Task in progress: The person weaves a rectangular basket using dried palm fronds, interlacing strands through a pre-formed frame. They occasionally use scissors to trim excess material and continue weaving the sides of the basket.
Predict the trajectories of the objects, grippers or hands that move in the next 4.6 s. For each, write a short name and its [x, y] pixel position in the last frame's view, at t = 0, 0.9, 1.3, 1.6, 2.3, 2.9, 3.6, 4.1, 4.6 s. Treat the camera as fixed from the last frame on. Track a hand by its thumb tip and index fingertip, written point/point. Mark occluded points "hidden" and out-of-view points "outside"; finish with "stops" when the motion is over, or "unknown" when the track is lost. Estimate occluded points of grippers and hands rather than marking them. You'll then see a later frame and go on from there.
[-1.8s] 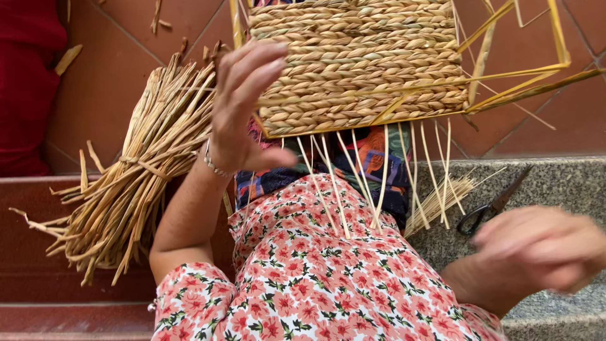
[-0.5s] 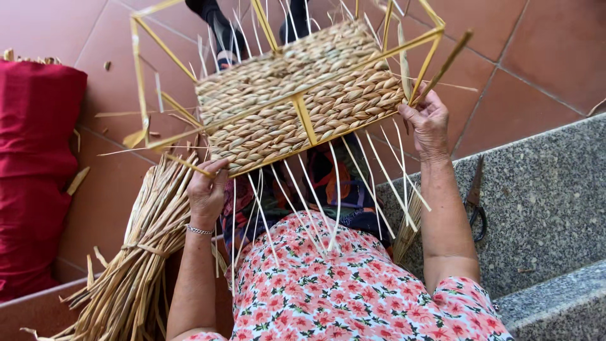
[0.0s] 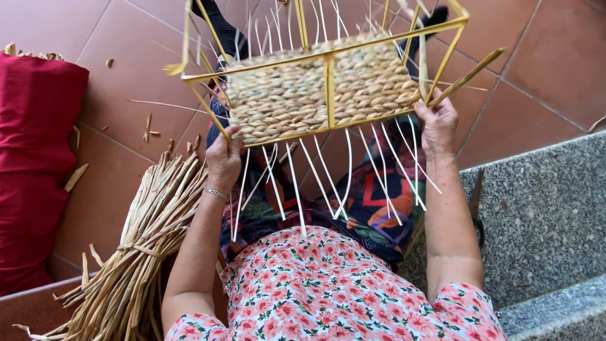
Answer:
yellow rectangular basket frame with woven base: [324, 81] [322, 78] [320, 77] [314, 79] [313, 79] [317, 77] [311, 89] [308, 85] [300, 85]
left hand: [238, 136]/[237, 128] [237, 125]/[245, 143] [232, 128]/[239, 136] [264, 194]/[266, 187] [396, 101]/[387, 81] [397, 80]/[389, 76] [351, 135]/[368, 117] [365, 111]/[374, 96] [371, 99]/[367, 102]
right hand: [416, 104]/[424, 84] [422, 88]/[422, 86] [425, 74]/[435, 71] [442, 90]/[459, 82] [368, 121]/[422, 52] [391, 108]/[396, 93] [389, 117]/[391, 114] [387, 113]/[392, 120] [429, 99]/[441, 92]

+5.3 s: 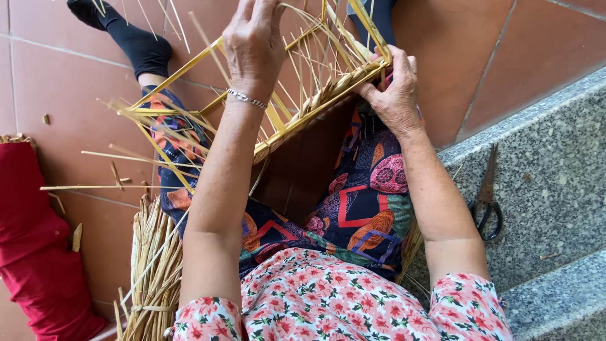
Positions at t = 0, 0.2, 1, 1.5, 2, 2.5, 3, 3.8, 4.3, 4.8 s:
left hand: [281, 5]/[273, 2] [263, 55]/[246, 30] [313, 126]/[311, 98] [318, 121]/[323, 108] [311, 124]/[304, 121] [316, 113]/[299, 80] [226, 205]/[207, 196] [257, 128]/[225, 98] [220, 131]/[218, 131] [231, 152]/[225, 152]
right hand: [351, 84]/[383, 47] [356, 87]/[395, 36] [357, 90]/[357, 70] [344, 97]/[354, 80] [344, 90]/[347, 74] [347, 75]/[354, 38] [291, 138]/[287, 92] [222, 157]/[219, 81] [240, 149]/[242, 139] [249, 154]/[248, 149]

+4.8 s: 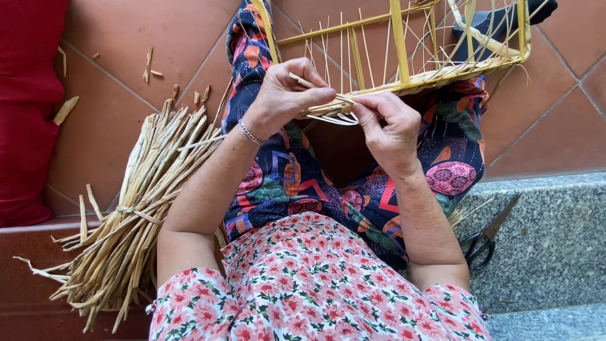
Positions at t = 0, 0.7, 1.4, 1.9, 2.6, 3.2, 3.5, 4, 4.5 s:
yellow rectangular basket frame with woven base: [393, 45] [391, 53] [392, 52] [387, 52] [403, 46] [392, 43] [395, 38] [377, 40] [419, 35]
left hand: [328, 93]/[319, 90] [316, 129]/[323, 104] [346, 96]/[349, 94] [318, 52]/[316, 53] [275, 41]/[263, 27] [311, 115]/[312, 94] [314, 104]/[316, 94] [282, 77]/[282, 69] [149, 86]/[142, 80]
right hand: [352, 105]/[354, 100] [355, 109]/[363, 111] [379, 99]/[387, 101] [382, 106]/[399, 72] [382, 95]/[399, 70] [358, 99]/[356, 71] [357, 93]/[358, 81] [362, 61]/[351, 65] [483, 60]/[471, 60]

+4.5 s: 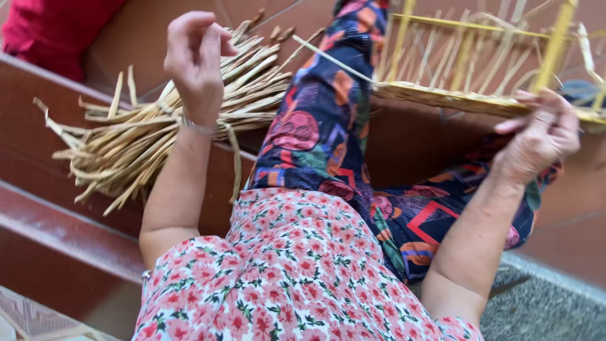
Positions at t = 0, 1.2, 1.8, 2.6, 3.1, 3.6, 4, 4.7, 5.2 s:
yellow rectangular basket frame with woven base: [507, 52] [447, 69] [447, 69] [466, 79] [461, 71] [466, 65] [473, 64] stops
long dried palm strand: hidden [290, 150] [417, 170] [454, 189] [443, 179] [443, 180] [441, 185] [434, 166] [431, 180]
left hand: [213, 28]/[209, 20] [289, 154]/[291, 152] [338, 157]/[337, 154] [354, 91]/[359, 86] [352, 93]/[358, 92] [355, 98]/[356, 96] [360, 88]/[355, 88] [340, 93]/[343, 92] [334, 106]/[336, 101]
right hand: [555, 97]/[541, 94] [377, 139]/[367, 140] [591, 228]/[599, 227] [371, 123]/[369, 121] [359, 105]/[358, 114] [357, 101]/[356, 116] [355, 105]/[355, 111] [359, 108]/[358, 88] [383, 145]/[386, 141]

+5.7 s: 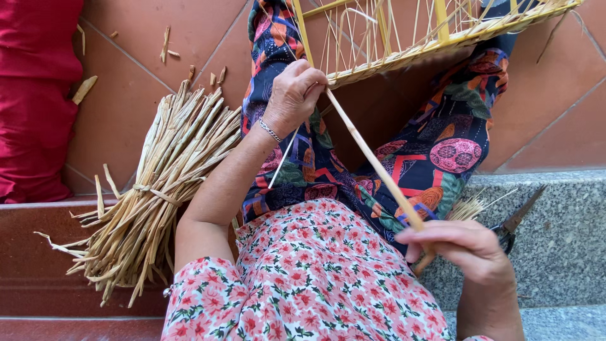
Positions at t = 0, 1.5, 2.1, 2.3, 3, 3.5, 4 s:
long dried palm strand: [383, 174] [244, 48] [316, 20] outside [279, 25] [370, 135] [399, 148]
left hand: [321, 84]/[321, 81] [326, 81]/[325, 72] [328, 76]/[327, 69] [328, 80]/[328, 68] [322, 90]/[327, 48] [320, 85]/[319, 79] [317, 84]/[319, 78]
right hand: [439, 244]/[421, 237] [334, 91]/[337, 96] [333, 88]/[342, 90] [333, 89]/[340, 89] [330, 90]/[336, 92] [424, 210]/[429, 211] [469, 217]/[476, 219]

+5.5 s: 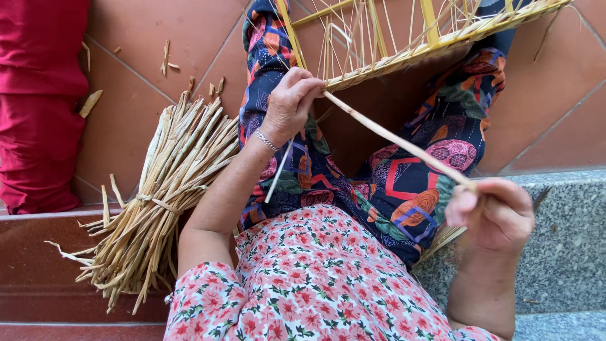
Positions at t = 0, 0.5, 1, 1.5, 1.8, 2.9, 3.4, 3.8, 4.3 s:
long dried palm strand: [412, 149] [388, 182] [246, 50] [283, 27] [330, 29] [310, 51] [407, 150] [405, 154] [428, 131]
left hand: [319, 90]/[321, 81] [316, 98]/[295, 80] [314, 62]/[322, 59] [343, 79]/[341, 68] [341, 85]/[337, 72] [324, 53]/[327, 57] [321, 106]/[339, 86] [331, 66]/[336, 66] [325, 62]/[330, 77]
right hand: [490, 206]/[483, 183] [400, 191]/[414, 203] [365, 98]/[367, 99] [348, 92]/[358, 99] [351, 90]/[359, 96] [372, 131]/[374, 135] [468, 202]/[477, 198] [355, 116]/[358, 107] [392, 100]/[400, 104]

